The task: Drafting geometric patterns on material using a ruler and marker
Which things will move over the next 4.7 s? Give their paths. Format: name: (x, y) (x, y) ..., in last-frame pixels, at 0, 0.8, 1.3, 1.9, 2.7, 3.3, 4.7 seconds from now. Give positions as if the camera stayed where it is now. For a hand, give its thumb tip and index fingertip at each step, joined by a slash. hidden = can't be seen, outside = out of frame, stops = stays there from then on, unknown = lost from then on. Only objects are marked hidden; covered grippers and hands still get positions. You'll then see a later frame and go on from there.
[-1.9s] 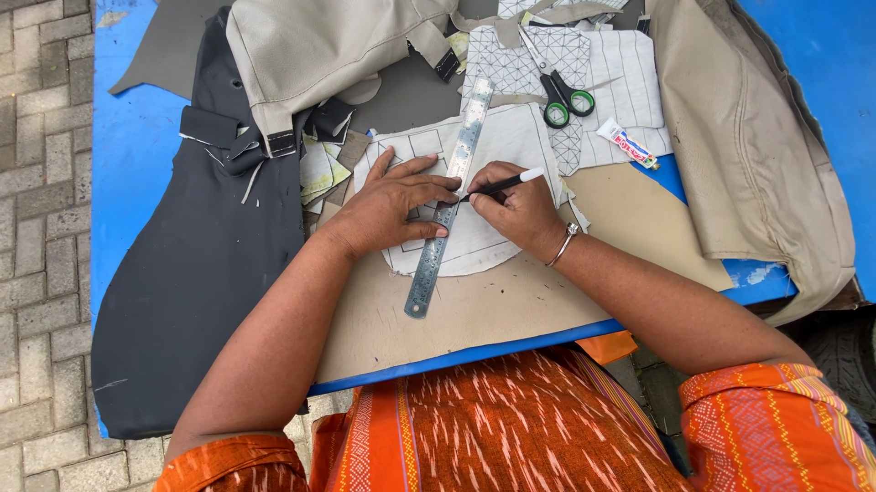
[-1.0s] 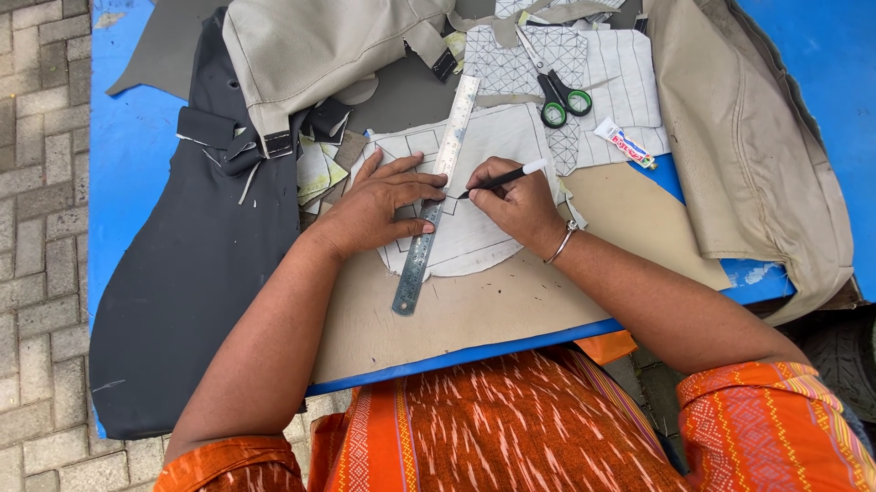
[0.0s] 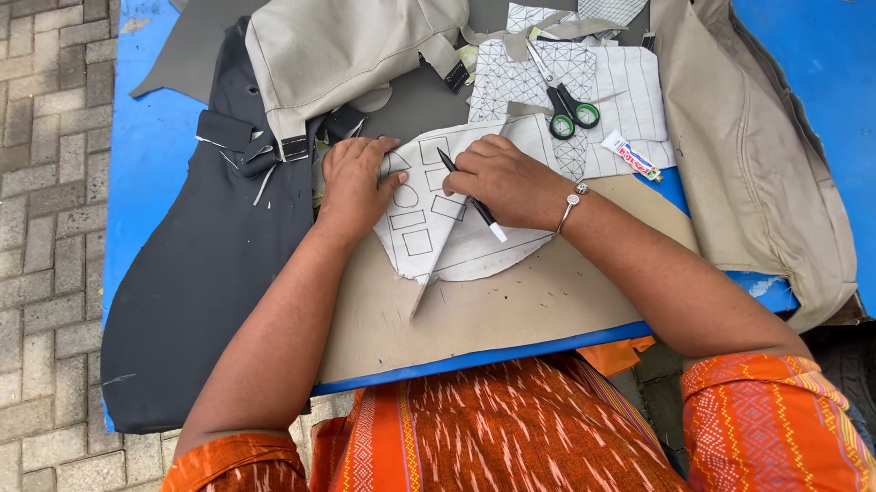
steel ruler: (461, 212) (487, 202) (466, 220) (460, 225) (460, 234) (468, 240) (398, 198)
black marker with white cap: (472, 197) (506, 198) (499, 188) (462, 184) (466, 210) (479, 238) (469, 166)
white fabric piece with drawn shapes: (461, 200) (440, 178) stops
left hand: (403, 178)/(395, 142) (376, 150)/(388, 130) (461, 277)/(432, 229) (465, 271)/(436, 227) (450, 279)/(430, 239) (442, 275)/(420, 234) (377, 235)/(379, 214)
right hand: (469, 191)/(458, 189) (491, 199)/(468, 192) (470, 185)/(451, 170) (431, 188)/(423, 188) (446, 205)/(431, 195) (476, 244)/(459, 222) (439, 163)/(427, 162)

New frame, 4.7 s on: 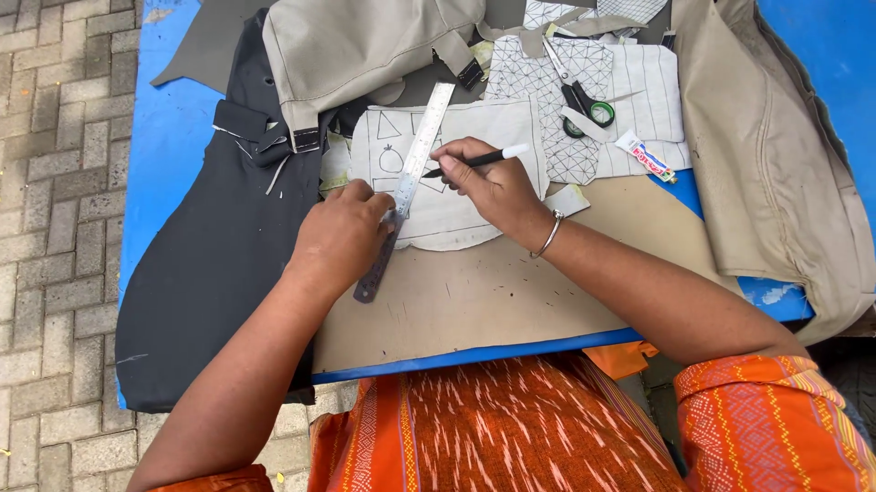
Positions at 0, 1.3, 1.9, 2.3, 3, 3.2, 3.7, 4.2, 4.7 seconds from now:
steel ruler: (405, 191) (406, 192) (405, 192) (406, 192) (405, 193) (406, 192) (401, 193) (438, 202) (447, 230)
black marker with white cap: (476, 161) (455, 194) (452, 201) (456, 189) (454, 193) (449, 201) (461, 181) (471, 211) (475, 162)
left hand: (383, 228)/(386, 207) (406, 227)/(411, 187) (406, 227)/(413, 187) (406, 228)/(412, 187) (406, 228)/(412, 188) (406, 228)/(412, 188) (396, 229)/(397, 181) (407, 194)/(416, 181) (439, 261)/(423, 226)
right hand: (446, 157)/(434, 156) (428, 198)/(422, 194) (424, 203)/(418, 198) (431, 192)/(425, 189) (429, 193)/(424, 190) (424, 202)/(418, 199) (444, 173)/(427, 152) (460, 206)/(445, 194) (441, 165)/(432, 159)

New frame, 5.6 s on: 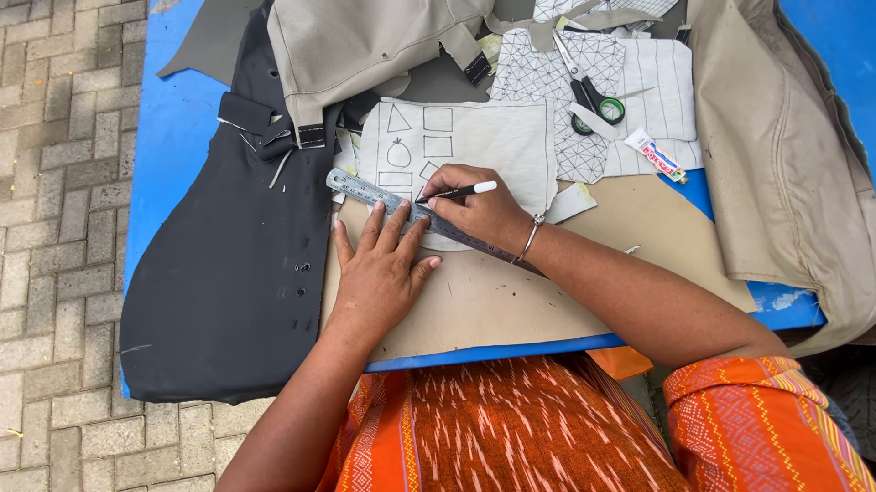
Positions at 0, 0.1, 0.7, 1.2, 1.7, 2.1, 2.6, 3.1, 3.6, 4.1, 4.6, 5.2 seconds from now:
steel ruler: (445, 227) (444, 226) (447, 228) (449, 227) (458, 219) (459, 214) (459, 215) (461, 216) (463, 216) (469, 212) (509, 200) (436, 180)
black marker with white cap: (457, 193) (456, 195) (468, 195) (480, 193) (475, 177) (468, 179) (465, 182) (477, 184) (484, 170) (476, 193) (495, 179) (531, 127)
left hand: (440, 259)/(427, 221) (440, 258)/(428, 220) (441, 255)/(426, 220) (442, 257)/(428, 221) (450, 246)/(434, 212) (452, 243)/(438, 207) (451, 242)/(438, 207) (450, 242)/(438, 207) (447, 243)/(438, 208) (440, 265)/(424, 229) (442, 238)/(437, 203) (429, 198)/(434, 177)
right hand: (432, 199)/(427, 192) (431, 199)/(426, 193) (444, 201)/(442, 198) (457, 203)/(458, 205) (450, 182)/(444, 173) (449, 181)/(443, 175) (446, 183)/(441, 178) (462, 183)/(459, 185) (464, 167)/(456, 160) (479, 219)/(464, 185) (489, 193)/(474, 194) (519, 161)/(525, 118)

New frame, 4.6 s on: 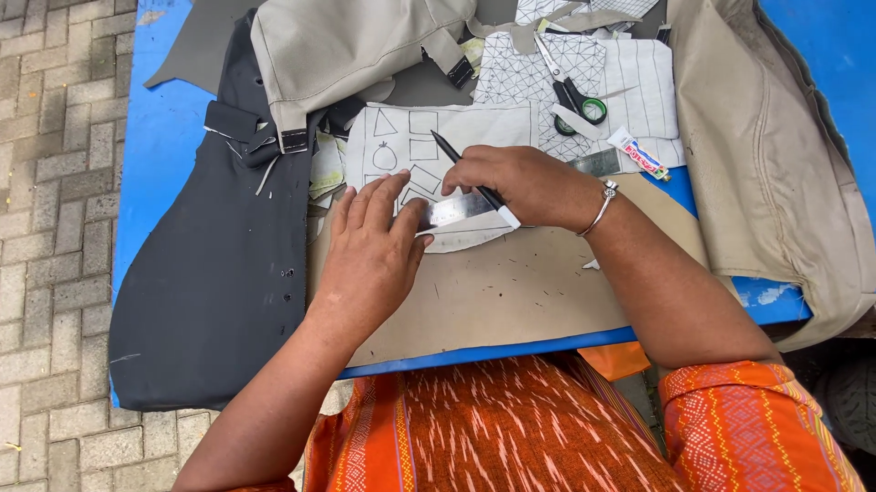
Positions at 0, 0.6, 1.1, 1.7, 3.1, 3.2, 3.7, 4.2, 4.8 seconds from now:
steel ruler: (490, 200) (421, 182) (430, 182) (425, 181) (436, 189) stops
black marker with white cap: (475, 179) (515, 127) (513, 113) (483, 135) (476, 161) (476, 159) (481, 153) stops
white fabric piece with drawn shapes: (442, 176) (444, 178) (437, 176) (435, 153) stops
left hand: (425, 239)/(420, 205) (414, 200)/(419, 179) (424, 210)/(426, 183) (418, 206)/(422, 184) (432, 222)/(435, 183) stops
right hand: (470, 193)/(455, 194) (503, 161)/(508, 118) (510, 143)/(496, 105) (471, 123)/(451, 119) (451, 176)/(449, 175) (452, 175)/(450, 174) (459, 166)/(457, 166) stops

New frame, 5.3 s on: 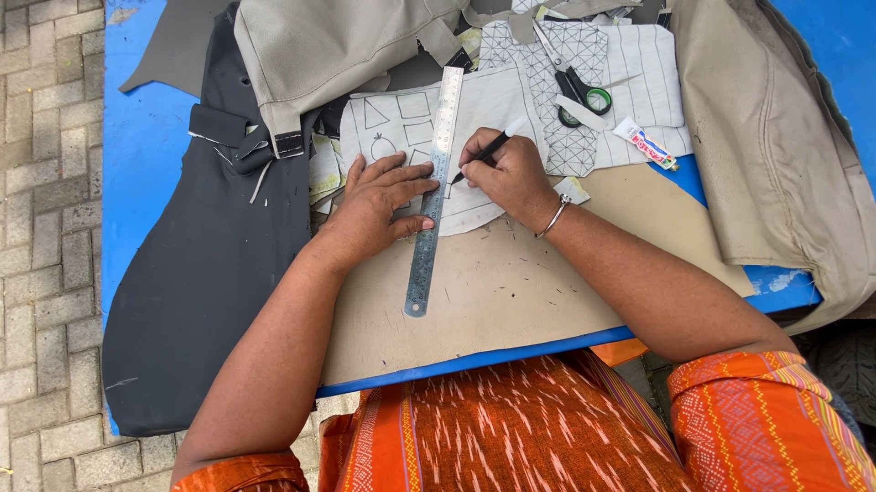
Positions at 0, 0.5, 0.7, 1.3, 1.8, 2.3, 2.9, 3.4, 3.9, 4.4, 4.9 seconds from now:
steel ruler: (434, 191) (434, 195) (432, 200) (506, 172) (514, 175) (506, 173) (499, 152) (480, 187) (454, 221) (462, 213) (449, 219)
black marker with white cap: (490, 149) (477, 168) (431, 218) (491, 134) (504, 131) (499, 128) (529, 122) (501, 147) (480, 158) (477, 159) (472, 136)
white fabric piece with drawn shapes: (443, 153) (443, 153) (443, 153) (429, 161) (441, 160) (443, 165) (430, 181) (443, 189) stops
left hand: (434, 226)/(436, 184) (419, 188)/(415, 145) (386, 178)/(376, 143) (391, 182)/(364, 132) (366, 166)/(361, 126) (371, 172)/(362, 128) (359, 165)/(374, 129) (366, 173)/(391, 149) (440, 198)/(414, 161) (449, 190)/(424, 142) (445, 197)/(424, 142)
right hand: (465, 166)/(462, 163) (456, 153)/(438, 142) (411, 240)/(398, 201) (491, 156)/(479, 116) (498, 154)/(482, 114) (483, 151)/(475, 111) (493, 139)/(491, 99) (472, 167)/(468, 128) (462, 173)/(456, 135) (462, 175)/(456, 136) (456, 132)/(450, 97)

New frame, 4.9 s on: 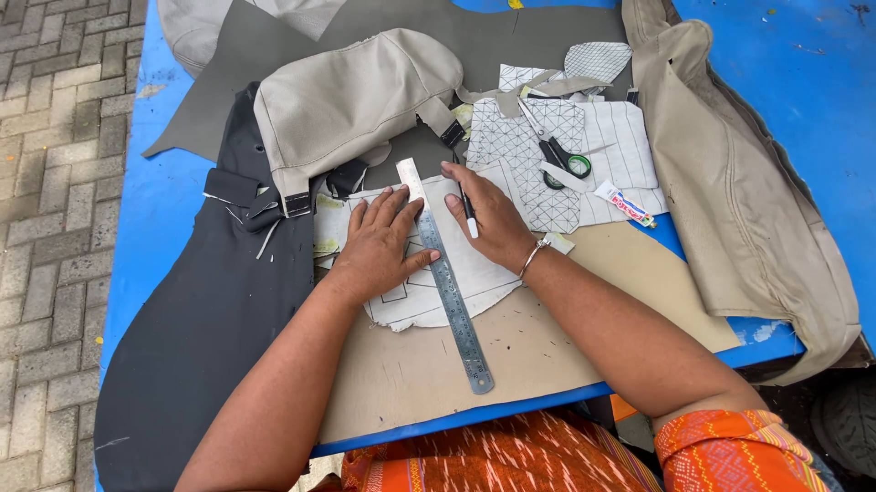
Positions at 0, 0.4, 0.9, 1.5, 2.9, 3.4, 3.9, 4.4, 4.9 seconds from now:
steel ruler: (443, 273) (438, 276) (444, 276) (445, 276) (449, 320) stops
black marker with white cap: (464, 197) (486, 181) (474, 195) (470, 196) (477, 206) (486, 198) stops
white fabric piece with drawn shapes: (435, 247) (435, 247) (435, 247) (435, 247) (453, 288) (459, 278) stops
left hand: (439, 251)/(420, 201) (434, 259)/(418, 204) (439, 260)/(425, 205) (445, 265)/(425, 205) (405, 224)/(406, 206) (417, 230)/(411, 203) (414, 217)/(401, 192) (423, 211)/(405, 184) (404, 170)/(389, 141)
right hand: (449, 194)/(443, 164) (467, 169)/(456, 158) (456, 190)/(453, 179) (457, 191)/(451, 183) (473, 210)/(454, 201) (482, 202)/(464, 193) (482, 191)/(468, 182) stops

